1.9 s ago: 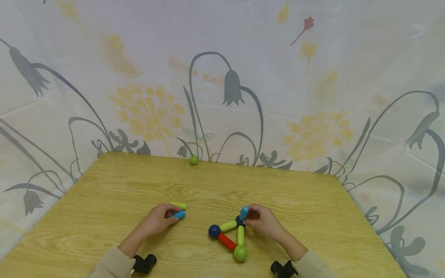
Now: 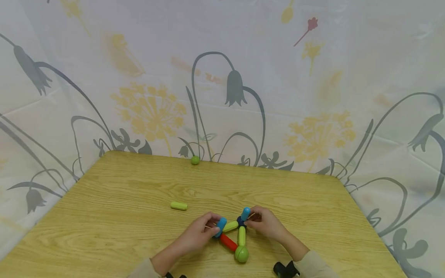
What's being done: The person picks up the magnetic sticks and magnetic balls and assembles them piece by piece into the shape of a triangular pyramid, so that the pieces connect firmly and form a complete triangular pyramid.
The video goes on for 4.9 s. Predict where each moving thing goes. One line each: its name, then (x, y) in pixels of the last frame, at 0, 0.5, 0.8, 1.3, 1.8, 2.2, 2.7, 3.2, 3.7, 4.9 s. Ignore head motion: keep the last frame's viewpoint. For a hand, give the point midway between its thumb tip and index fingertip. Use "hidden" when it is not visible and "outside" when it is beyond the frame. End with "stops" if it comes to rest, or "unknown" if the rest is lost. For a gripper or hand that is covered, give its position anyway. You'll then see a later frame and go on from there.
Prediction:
light blue magnetic stick: (220, 226) (228, 231) (233, 234) (242, 241) stops
left hand: (224, 223) (231, 228) (235, 231) (244, 237) (243, 238) (238, 236) (229, 231) (219, 224) (204, 213) (180, 201)

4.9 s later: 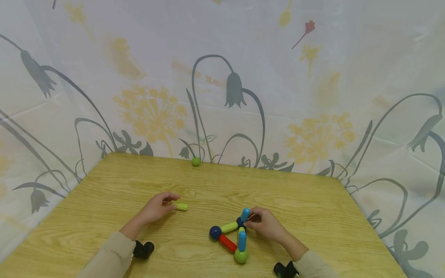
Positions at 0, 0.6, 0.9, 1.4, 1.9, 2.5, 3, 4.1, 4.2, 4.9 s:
lime green magnetic stick: (179, 206) (180, 204) (186, 202) (197, 204) (209, 212) (222, 224) stops
left hand: (181, 201) (183, 204) (188, 202) (199, 205) (212, 212) (224, 224) (224, 225) (226, 225) (226, 225) (207, 198)
right hand: (245, 220) (245, 221) (245, 220) (245, 220) (244, 219) (244, 219) (240, 218) (244, 237) (244, 237) (247, 222)

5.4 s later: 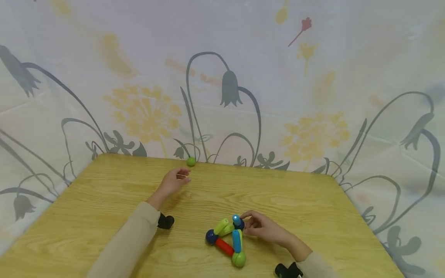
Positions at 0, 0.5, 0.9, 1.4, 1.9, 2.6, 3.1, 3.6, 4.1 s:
green magnetic ball: (191, 161) (191, 161) (191, 161) (202, 177) (206, 194) (228, 217) (231, 219) stops
left hand: (192, 174) (192, 163) (195, 162) (209, 181) (212, 193) (234, 215) (237, 217) stops
right hand: (243, 224) (243, 225) (243, 225) (242, 226) (242, 225) (242, 226) (242, 218) (237, 220) (240, 242)

